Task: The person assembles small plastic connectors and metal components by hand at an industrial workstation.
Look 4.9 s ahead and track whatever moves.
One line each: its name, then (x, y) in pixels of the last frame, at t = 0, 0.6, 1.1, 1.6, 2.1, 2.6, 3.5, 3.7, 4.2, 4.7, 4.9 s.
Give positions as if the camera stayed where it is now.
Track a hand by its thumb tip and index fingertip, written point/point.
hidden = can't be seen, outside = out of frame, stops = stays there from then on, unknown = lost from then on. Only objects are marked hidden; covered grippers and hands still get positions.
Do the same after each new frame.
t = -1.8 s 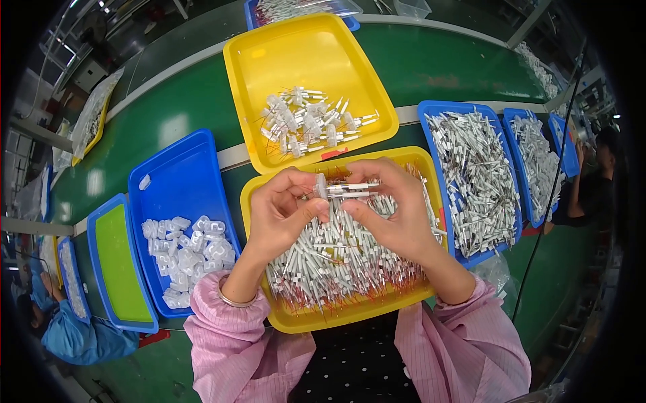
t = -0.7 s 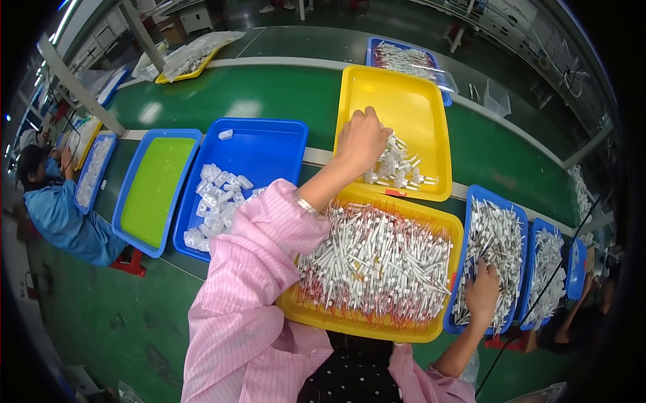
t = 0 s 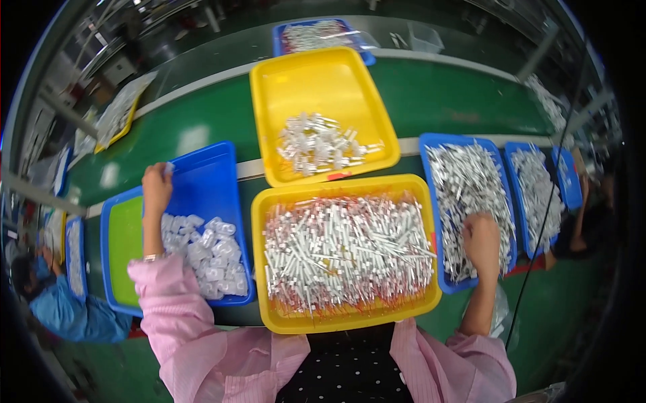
translucent plastic connector cap: (168, 168) (325, 200) (319, 202) (322, 205) (324, 207) (324, 209) (336, 218) (331, 214) (299, 175) (319, 198) (321, 201)
white pin with dark wire leads: hidden (405, 206) (372, 209) (373, 213) (362, 215) (358, 221) (346, 220) (340, 216) (313, 174) (334, 199) (336, 202)
left hand: (167, 174)/(166, 166) (319, 208)/(318, 179) (311, 207)/(324, 183) (313, 210)/(327, 186) (317, 215)/(331, 191) (317, 216)/(332, 191) (334, 228)/(335, 214) (328, 224)/(331, 206) (297, 183)/(296, 167) (315, 208)/(325, 185) (318, 212)/(328, 189)
right hand: (471, 228)/(471, 220) (418, 204)/(418, 192) (378, 212)/(378, 202) (380, 215)/(379, 207) (376, 228)/(377, 216) (370, 233)/(370, 223) (360, 222)/(358, 219) (354, 220)/(354, 217) (344, 267)/(340, 260) (368, 210)/(365, 198) (371, 209)/(367, 197)

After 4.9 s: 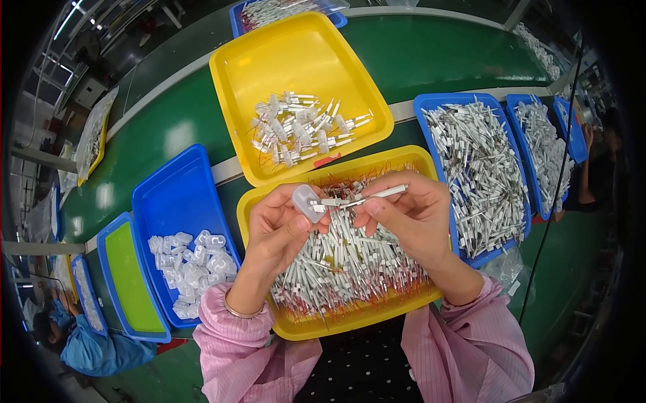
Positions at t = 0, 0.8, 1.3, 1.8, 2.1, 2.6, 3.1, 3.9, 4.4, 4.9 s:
translucent plastic connector cap: (308, 204) (303, 203) (314, 208) (317, 216) (317, 214) hidden hidden hidden hidden hidden
white pin with dark wire leads: (327, 203) (323, 199) (340, 209) (340, 215) (341, 217) hidden hidden hidden hidden hidden
white pin with red wire leads: (380, 194) (373, 210) (358, 221) (355, 216) (355, 220) hidden hidden hidden hidden hidden
translucent plastic connector cap: hidden hidden hidden hidden hidden hidden hidden (295, 190) (314, 210) (307, 212)
white pin with dark wire leads: hidden hidden hidden hidden hidden hidden hidden (388, 193) (369, 200) (359, 211)
left hand: (306, 219)/(314, 187) (300, 217)/(308, 185) (316, 224)/(317, 193) (323, 231)/(318, 208) (319, 226)/(315, 204) (286, 115)/(268, 111) (180, 240)/(180, 226) (280, 182)/(291, 166) (316, 222)/(297, 173) (308, 225)/(290, 168)
right hand: (370, 207)/(364, 193) (365, 219)/(364, 207) (354, 224)/(354, 213) (341, 223)/(343, 218) (340, 226)/(342, 221) (472, 186)/(475, 161) (472, 190)/(474, 182) (401, 199)/(399, 176) (373, 202)/(373, 194) (375, 215)/(373, 206)

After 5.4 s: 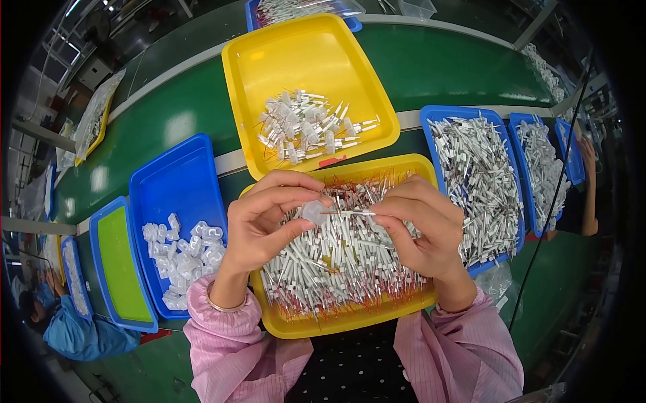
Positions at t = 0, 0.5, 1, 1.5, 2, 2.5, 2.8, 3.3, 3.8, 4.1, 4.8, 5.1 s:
translucent plastic connector cap: (314, 213) (316, 211) (312, 209) (311, 207) (320, 212) (328, 212) (330, 215) (269, 163) (289, 184) (311, 200) (322, 210) (324, 212)
white pin with dark wire leads: (364, 213) (366, 216) (367, 215) (359, 217) (364, 220) (354, 214) (352, 217) (291, 159) (309, 182) (332, 203) (346, 216) (348, 215)
white pin with red wire leads: hidden hidden hidden hidden hidden hidden hidden hidden (349, 234) (386, 206) (370, 230) (365, 219)
left hand: (312, 225)/(318, 194) (312, 224)/(320, 195) (310, 224)/(315, 187) (308, 222)/(314, 189) (318, 225)/(325, 193) (326, 228)/(329, 204) (331, 229)/(331, 206) (268, 172)/(270, 153) (281, 190)/(292, 166) (310, 213)/(317, 183) (322, 225)/(323, 194) (326, 228)/(324, 197)
right hand: (381, 217)/(382, 208) (379, 219)/(378, 210) (378, 221)/(381, 212) (374, 224)/(378, 215) (367, 228)/(374, 221) (355, 216)/(360, 214) (355, 216)/(360, 217) (326, 263)/(334, 259) (353, 253)/(358, 247) (377, 215)/(378, 201) (355, 227)/(365, 218) (350, 227)/(356, 219)

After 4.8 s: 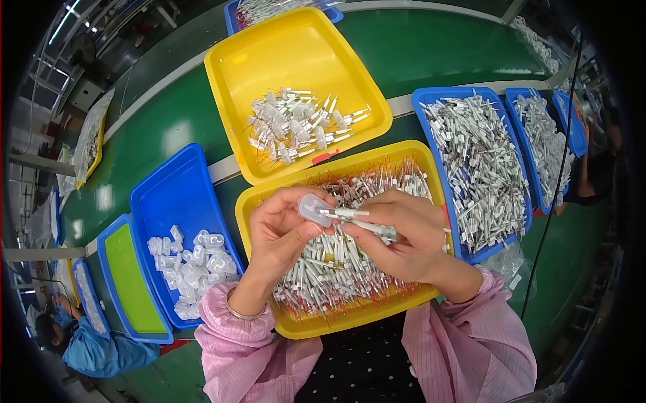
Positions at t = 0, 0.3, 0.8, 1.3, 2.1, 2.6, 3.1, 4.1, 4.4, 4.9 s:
translucent plastic connector cap: (315, 210) (317, 211) (318, 214) (264, 138) hidden hidden hidden hidden hidden hidden
white pin with dark wire leads: (340, 213) (343, 212) (340, 218) (283, 125) hidden hidden hidden hidden hidden hidden
white pin with red wire leads: (365, 226) (360, 215) (360, 222) (291, 127) hidden hidden hidden hidden hidden hidden
translucent plastic connector cap: hidden hidden hidden hidden hidden (197, 182) (302, 190) (313, 209) (317, 213) (308, 214)
white pin with dark wire leads: hidden hidden hidden hidden hidden hidden (393, 179) (356, 212) (364, 201) (363, 217)
left hand: (316, 225)/(315, 192) (321, 227)/(317, 196) (321, 229)/(314, 200) (270, 149)/(267, 137) (180, 227)/(171, 221) (186, 183)/(188, 185) (287, 189)/(298, 171) (299, 217)/(317, 181) (302, 220)/(321, 184) (289, 218)/(316, 184)
right hand: (350, 224)/(359, 214) (345, 224)/(351, 216) (337, 225)/(346, 222) (380, 203)/(383, 190) (471, 180)/(473, 174) (478, 175)/(480, 173) (412, 182)/(411, 175) (367, 214)/(361, 202) (373, 208)/(373, 197) (379, 227)/(371, 217)

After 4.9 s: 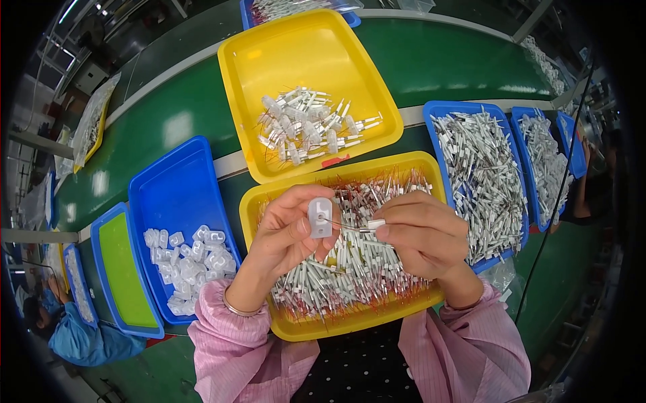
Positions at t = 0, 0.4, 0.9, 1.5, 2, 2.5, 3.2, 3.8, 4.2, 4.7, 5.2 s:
translucent plastic connector cap: (320, 218) (324, 218) (336, 211) (342, 225) (314, 198) (299, 183) (325, 206) (324, 207) (327, 211) stops
white pin with dark wire leads: (376, 225) (377, 218) (362, 211) (354, 225) (338, 200) (322, 179) (343, 203) (348, 207) (352, 216) (353, 224) (349, 219)
white pin with red wire leads: hidden hidden hidden hidden hidden hidden (396, 205) (391, 217) (390, 217) (392, 212) (388, 224)
left hand: (302, 221)/(329, 188) (312, 230)/(330, 194) (331, 229)/(337, 192) (342, 240)/(341, 219) (316, 215)/(315, 190) (294, 192)/(298, 171) (316, 218)/(329, 189) (321, 221)/(329, 193) (323, 226)/(328, 195) stops
right hand: (389, 235)/(384, 225) (394, 231)/(386, 220) (381, 215)/(382, 204) (366, 227)/(367, 226) (358, 230)/(359, 226) (346, 271)/(349, 268) (383, 217)/(379, 200) (376, 223)/(380, 212) (375, 222)/(381, 212) (376, 221)/(378, 211) (375, 229)/(378, 216)

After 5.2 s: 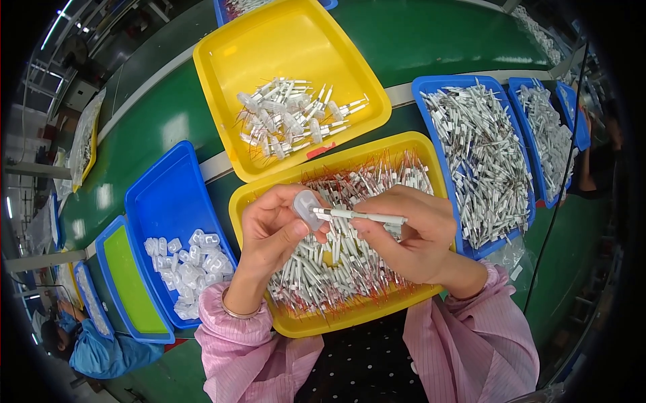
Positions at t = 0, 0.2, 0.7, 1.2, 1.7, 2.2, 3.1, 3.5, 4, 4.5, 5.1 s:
translucent plastic connector cap: (308, 210) (307, 208) (305, 208) (304, 205) (306, 207) (309, 204) (320, 191) hidden hidden hidden hidden
white pin with dark wire leads: (334, 214) (336, 211) (332, 213) (332, 210) (334, 211) (338, 199) (350, 190) hidden hidden hidden hidden
white pin with red wire leads: (374, 218) (364, 232) (372, 223) (360, 251) (352, 257) (353, 208) (357, 201) hidden hidden hidden hidden
translucent plastic connector cap: hidden hidden hidden hidden hidden hidden hidden hidden hidden (164, 222) (231, 213)
left hand: (305, 224)/(309, 191) (303, 222)/(308, 191) (301, 222)/(310, 192) (300, 220)/(306, 189) (303, 221)/(307, 189) (312, 222)/(311, 192) (322, 200)/(317, 178) (333, 105)/(321, 92) (170, 239)/(171, 231) (160, 222)/(160, 219) (221, 210)/(224, 204)
right hand: (361, 223)/(362, 210) (356, 233)/(356, 220) (358, 224)/(360, 208) (348, 244)/(346, 230) (346, 250)/(342, 236) (347, 216)/(346, 203) (351, 211)/(352, 196) (474, 187)/(474, 161) (476, 180)/(478, 167) (478, 180)/(479, 172) (479, 175)/(481, 173)

